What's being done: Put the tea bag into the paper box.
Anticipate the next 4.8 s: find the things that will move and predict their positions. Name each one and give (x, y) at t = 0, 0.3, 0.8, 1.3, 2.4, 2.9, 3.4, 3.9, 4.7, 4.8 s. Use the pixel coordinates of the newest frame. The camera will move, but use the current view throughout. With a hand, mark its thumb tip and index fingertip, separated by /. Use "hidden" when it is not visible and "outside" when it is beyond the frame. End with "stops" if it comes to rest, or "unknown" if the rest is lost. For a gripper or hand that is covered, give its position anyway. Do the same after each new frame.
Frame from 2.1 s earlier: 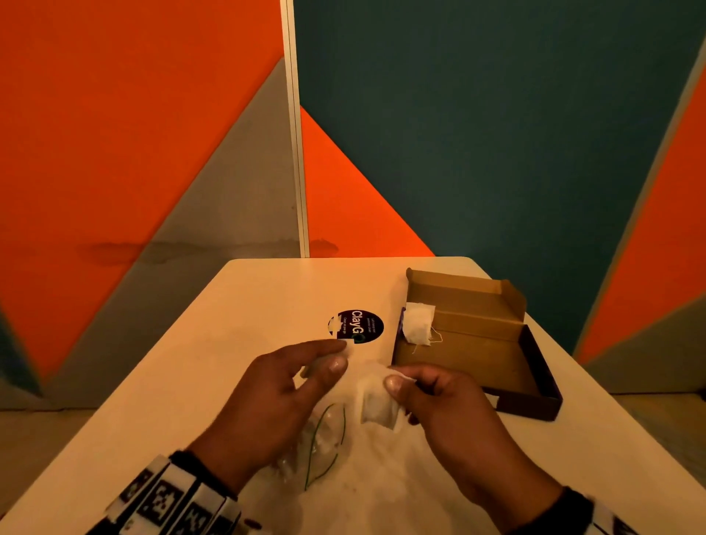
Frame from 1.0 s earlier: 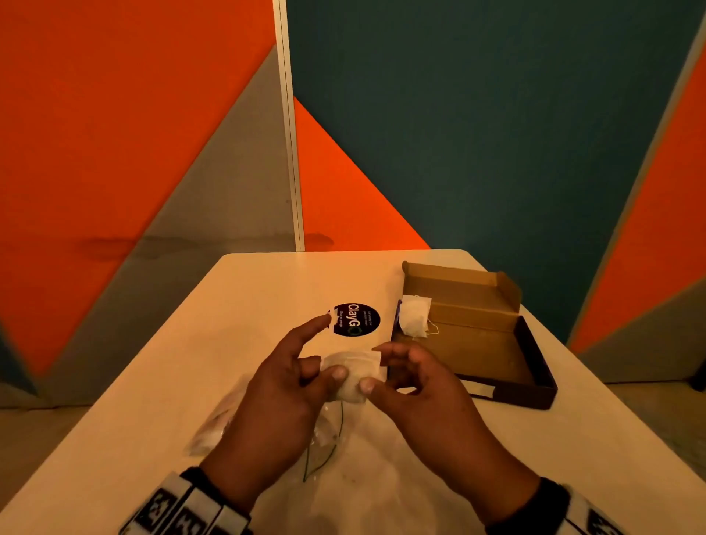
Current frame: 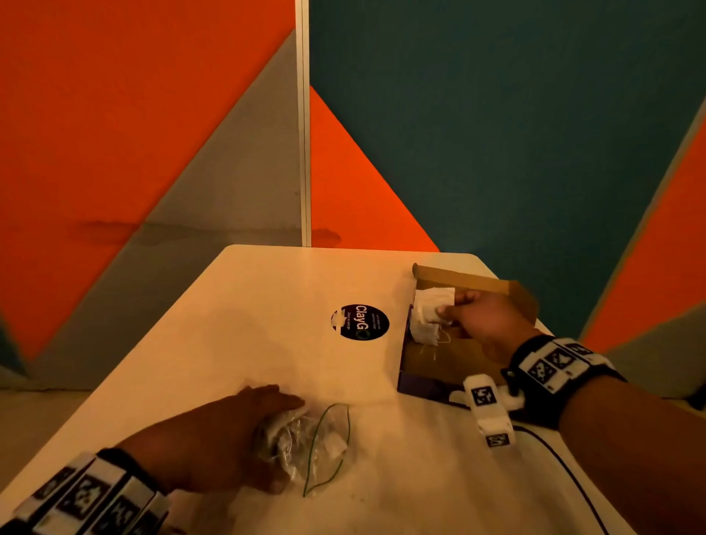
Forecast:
white tea bag: (436, 304) (424, 321) (426, 322) (429, 329) stops
clear plastic zip bag: (306, 446) (301, 440) (303, 444) (301, 439) (299, 441) (291, 446) (297, 447) (294, 454) (294, 459) (296, 461)
left hand: (293, 488)/(315, 399) (288, 475)/(301, 406) (279, 493)/(306, 408) (265, 446)/(298, 410) (269, 488)/(294, 418) (270, 483)/(294, 417) (268, 486)/(294, 418) (272, 485)/(294, 419) (272, 492)/(293, 409) (273, 504)/(294, 401)
right hand: (435, 311)/(440, 307) (427, 330)/(432, 329) (431, 333)/(432, 333) (441, 317)/(451, 317) (336, 433)/(326, 411) (310, 463)/(309, 433) (328, 422)/(324, 418) (322, 451)/(321, 434) (358, 398)/(361, 408) (362, 397)/(366, 405)

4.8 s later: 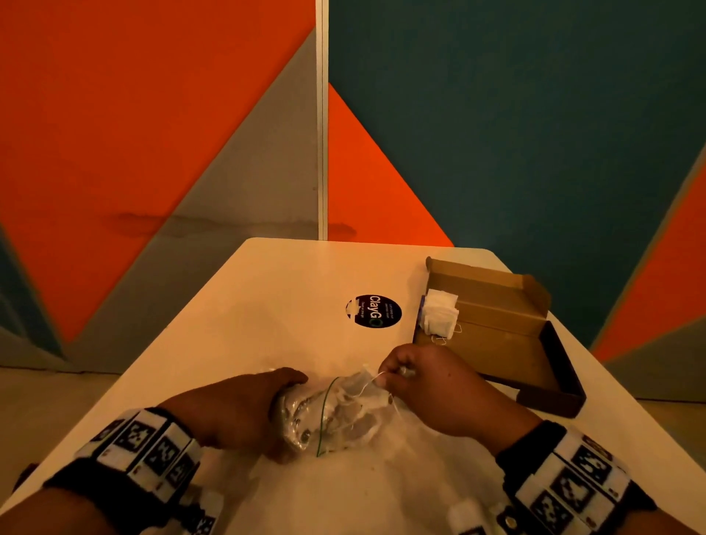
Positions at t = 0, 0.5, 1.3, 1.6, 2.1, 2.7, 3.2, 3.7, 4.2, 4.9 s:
white tea bag: (359, 399) (349, 400) (295, 334) (293, 340) (312, 365) (297, 375) (248, 313) (315, 362) (355, 398) (329, 399)
white tea bag: hidden hidden hidden hidden hidden hidden hidden (393, 368) (389, 362) (374, 362)
clear plastic zip bag: (314, 416) (341, 420) stops
left hand: (291, 466)/(311, 378) (358, 390)/(370, 351) (299, 349)/(309, 332) (299, 327)/(316, 335) (317, 342)/(327, 352) (324, 371)/(324, 378) (264, 298)/(276, 301) (321, 340)/(337, 345) (366, 378)/(379, 375) (338, 380)/(349, 387)
right hand: (374, 373)/(377, 381) (367, 374)/(367, 381) (329, 376)/(329, 365) (329, 369)/(342, 345) (329, 370)/(334, 370) (346, 353)/(346, 351) (371, 361)/(369, 363) (401, 361)/(385, 334) (371, 371)/(370, 331) (384, 350)/(378, 355)

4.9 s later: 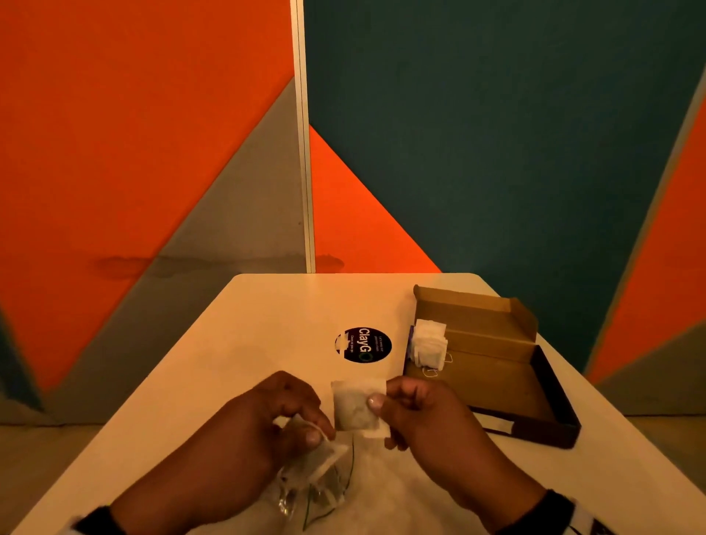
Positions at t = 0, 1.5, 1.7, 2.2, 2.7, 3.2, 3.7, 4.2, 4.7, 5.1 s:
white tea bag: (313, 452) (309, 447) (293, 437) (325, 408) (342, 412) (345, 421) (304, 400) (336, 415) (364, 413) (368, 413)
white tea bag: (360, 406) (345, 415) (325, 418) (355, 377) (371, 389) (388, 422) (424, 398) (398, 425) (397, 429) (404, 397)
left hand: (322, 430)/(333, 438) (317, 415)/(331, 428) (293, 406)/(310, 420) (316, 387)/(338, 385) (331, 392)/(350, 390) (346, 392)/(359, 394) (305, 375)/(317, 386) (333, 392)/(343, 405) (363, 395)/(363, 386) (363, 391)/(372, 380)
right hand: (369, 392)/(364, 399) (342, 417)/(342, 414) (376, 414)/(367, 420) (382, 359)/(372, 320) (379, 371)/(354, 368) (362, 407)/(354, 398) (409, 385)/(401, 372) (382, 404)/(373, 404) (365, 424)/(348, 431) (385, 398)/(381, 350)

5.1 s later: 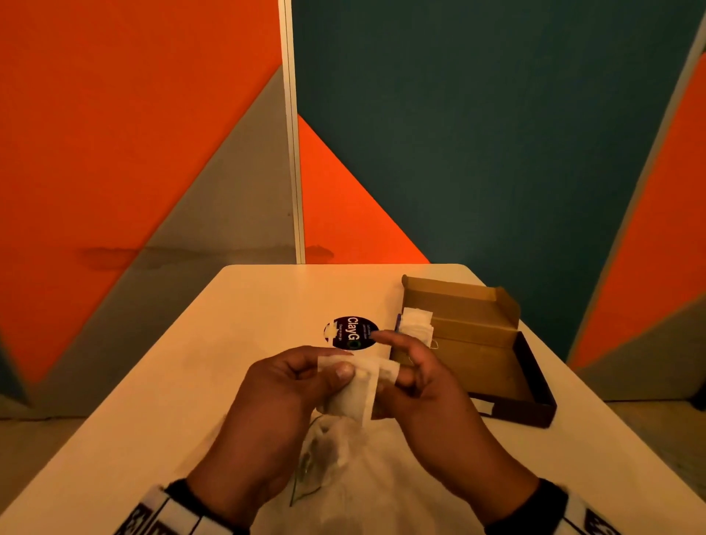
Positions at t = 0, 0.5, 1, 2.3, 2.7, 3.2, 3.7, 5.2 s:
white tea bag: (350, 389) (357, 392) (348, 377) (413, 340) (408, 346) (412, 351) stops
white tea bag: (385, 375) (379, 385) (356, 376) (415, 337) (408, 342) (412, 345) (412, 345) hidden
clear plastic zip bag: (320, 458) (320, 458) (320, 458) (326, 445) (323, 449) (308, 454) (306, 455) (313, 475)
left hand: (347, 372)/(356, 361) (355, 371)/(359, 360) (349, 364)/(343, 342) (313, 445)/(297, 432) (311, 442)/(300, 430) (293, 438)/(294, 432) (297, 440)/(298, 435) (357, 430)/(339, 418)
right hand: (369, 378)/(365, 333) (372, 391)/(366, 338) (354, 392)/(356, 362) (425, 348)/(428, 354) (410, 340)/(415, 333) (335, 473)/(330, 462) (313, 451)/(314, 443) (344, 400)/(334, 406)

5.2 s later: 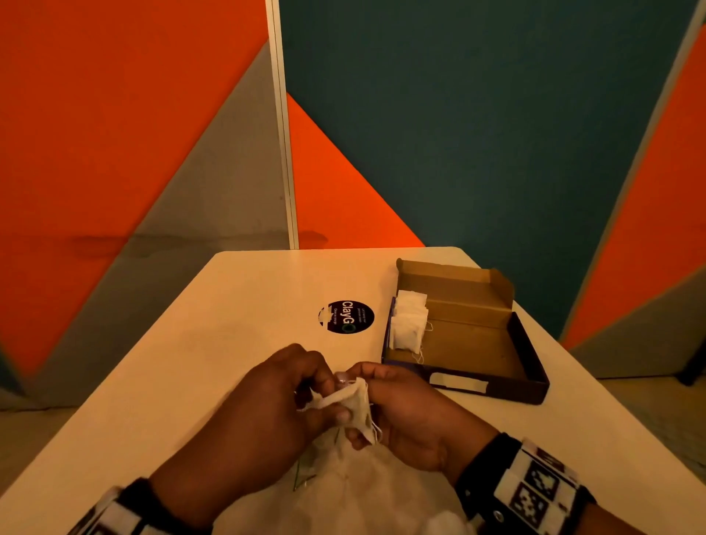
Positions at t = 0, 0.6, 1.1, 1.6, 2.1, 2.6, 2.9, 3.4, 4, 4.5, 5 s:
white tea bags with string: (349, 406) (324, 401) (298, 389) (312, 395) (321, 405) (289, 381) (315, 375) (323, 382) (327, 369) (320, 375) (323, 390)
left hand: (351, 411)/(332, 399) (314, 407)/(331, 396) (301, 384)/(303, 396) (307, 402)/(319, 388) (310, 423)/(331, 395) (278, 402)/(293, 388) (303, 396)/(317, 377) (309, 400)/(322, 384) (315, 389)/(330, 372) (299, 360)/(301, 356) (304, 358)/(319, 364)
right hand: (337, 382)/(327, 387) (345, 391)/(332, 397) (372, 373)/(360, 387) (356, 389)/(342, 365) (343, 399)/(346, 396) (400, 369)/(393, 371) (359, 348)/(350, 334) (348, 355)/(345, 345) (350, 367)/(334, 353) (343, 355)/(334, 353) (340, 378)/(332, 372)

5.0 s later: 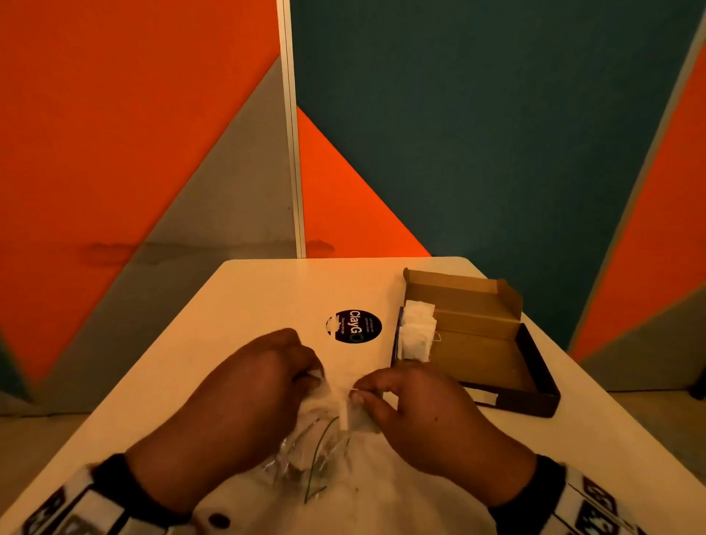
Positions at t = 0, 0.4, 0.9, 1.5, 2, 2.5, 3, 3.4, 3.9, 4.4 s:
white tea bags with string: (335, 400) (281, 361) (311, 407) (315, 381) (344, 399) (341, 388) (352, 376) (408, 302) (416, 353) (413, 349)
clear plastic zip bag: (306, 460) (306, 460) (306, 460) (306, 460) (306, 460) (306, 460) (306, 460) (306, 460) (302, 441) (308, 439)
left hand: (317, 368)/(332, 374) (282, 352)/(288, 360) (308, 390)/(318, 396) (321, 385)/(311, 362) (336, 396)/(336, 381) (335, 385)/(331, 363) (345, 384)/(343, 358) (293, 500)/(323, 383) (307, 500)/(330, 398) (308, 491)/(337, 412)
right hand: (352, 389)/(344, 382) (384, 386)/(373, 365) (359, 387)/(353, 382) (337, 424)/(322, 423) (352, 386)/(352, 349) (342, 398)/(346, 349) (356, 392)/(359, 367) (411, 315)/(417, 301) (420, 361)/(420, 352) (414, 357)/(429, 339)

